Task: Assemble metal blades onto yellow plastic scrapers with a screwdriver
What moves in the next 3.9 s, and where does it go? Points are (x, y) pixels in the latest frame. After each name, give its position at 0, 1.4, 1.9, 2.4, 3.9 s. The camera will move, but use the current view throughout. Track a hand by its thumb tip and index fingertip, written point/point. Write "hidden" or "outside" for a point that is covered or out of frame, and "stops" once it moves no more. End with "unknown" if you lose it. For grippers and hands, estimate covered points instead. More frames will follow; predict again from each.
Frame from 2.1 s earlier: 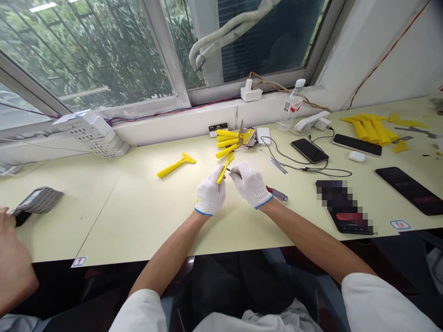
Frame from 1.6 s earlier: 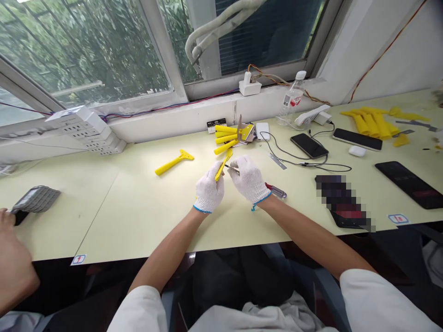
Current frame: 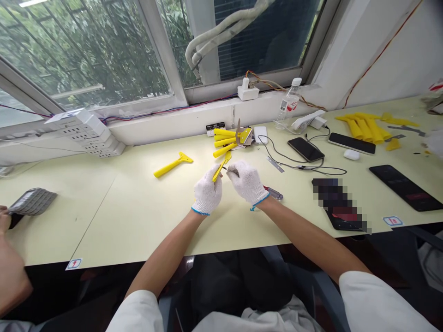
yellow plastic scraper: (219, 171) (214, 182) (215, 179) (221, 171) (225, 173)
thin metal screwdriver: (232, 172) (243, 180) (243, 180) hidden hidden
left hand: (217, 176)/(220, 164) (219, 171)/(213, 171) (223, 178)/(216, 175) (220, 180)/(218, 176) (220, 181)/(225, 172)

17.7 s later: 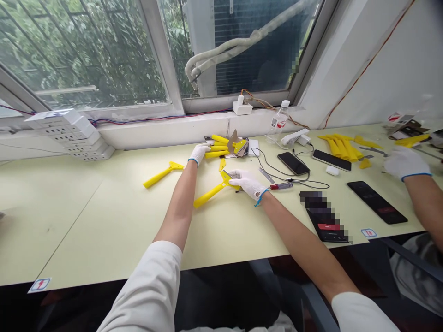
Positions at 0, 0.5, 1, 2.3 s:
yellow plastic scraper: (216, 190) (221, 182) (226, 175) (217, 194)
small black and white blade box: hidden (198, 154) (201, 177) (228, 194)

